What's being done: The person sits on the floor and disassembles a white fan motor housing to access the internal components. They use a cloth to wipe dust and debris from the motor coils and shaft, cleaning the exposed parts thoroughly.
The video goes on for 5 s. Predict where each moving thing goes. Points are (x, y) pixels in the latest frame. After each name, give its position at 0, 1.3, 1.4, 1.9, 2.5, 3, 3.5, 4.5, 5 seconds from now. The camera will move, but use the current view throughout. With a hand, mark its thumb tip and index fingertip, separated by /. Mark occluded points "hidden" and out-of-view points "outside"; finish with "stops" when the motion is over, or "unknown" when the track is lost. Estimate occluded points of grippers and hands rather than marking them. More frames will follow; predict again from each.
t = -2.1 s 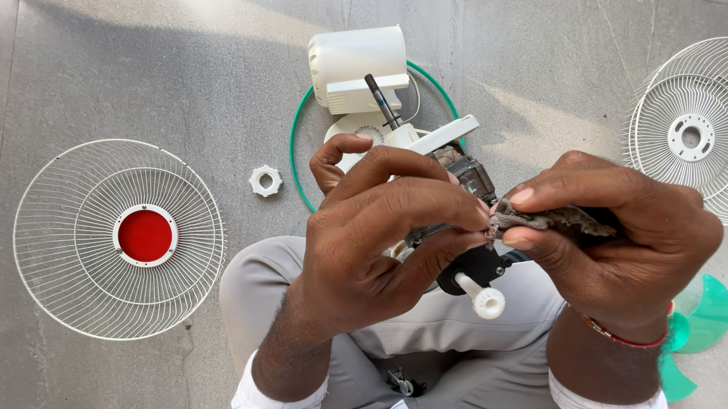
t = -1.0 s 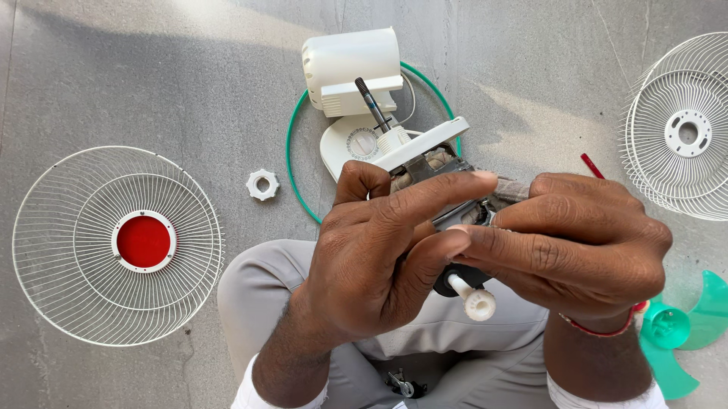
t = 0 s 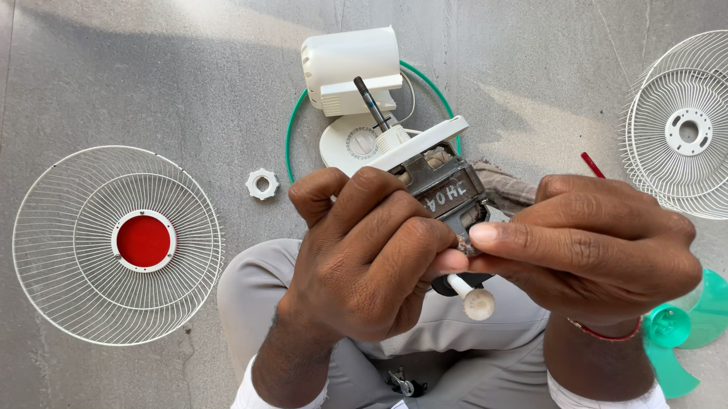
grey cleaning cloth: (506, 191) (559, 235) (555, 234) (556, 244) (513, 224) (522, 213) (547, 253) (543, 230) (519, 203)
left hand: (474, 257)/(441, 245) (463, 310)/(462, 279) (443, 310)/(461, 282) (505, 350)/(490, 262) (508, 288)/(519, 276) (471, 264)/(454, 269) (512, 282)/(509, 255) (493, 266)/(461, 233) (473, 234)/(444, 231)
right hand: (471, 264)/(497, 227) (566, 334)/(502, 284) (561, 336)/(495, 289) (546, 306)/(516, 266) (515, 247)/(522, 219) (491, 259)/(512, 226) (503, 230)/(516, 203) (503, 222)/(526, 187) (487, 236)/(508, 214)

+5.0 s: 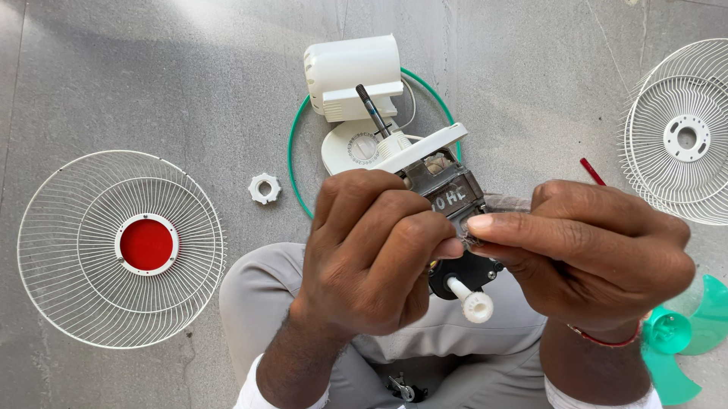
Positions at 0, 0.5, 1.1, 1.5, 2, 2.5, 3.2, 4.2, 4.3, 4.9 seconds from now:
grey cleaning cloth: (512, 206) (513, 218) (549, 226) (539, 234) (553, 231) (554, 238) (542, 252) (515, 251) (515, 248) (505, 236)
left hand: (468, 236)/(440, 233) (494, 287)/(447, 275) (457, 277)/(423, 254) (463, 311)/(449, 264) (447, 300)/(464, 259) (477, 286)/(476, 265) (472, 291)/(484, 275) (435, 302)/(477, 253) (439, 303)/(476, 254) (466, 292)/(489, 254)
right hand: (482, 239)/(501, 217) (486, 280)/(502, 245) (549, 328)/(496, 288) (553, 311)/(494, 271) (575, 307)/(513, 270) (564, 318)/(512, 274) (555, 323)/(503, 286) (513, 323)/(479, 273) (518, 323)/(481, 274) (514, 322)/(472, 274)

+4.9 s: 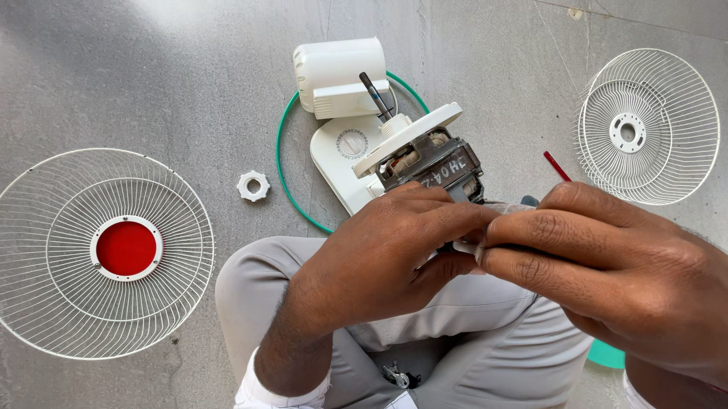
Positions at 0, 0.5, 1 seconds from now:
left hand: (476, 266)/(497, 227) (486, 257)/(495, 231) (498, 291)/(504, 251)
right hand: (521, 289)/(483, 247) (513, 283)/(483, 252) (519, 287)/(492, 260)

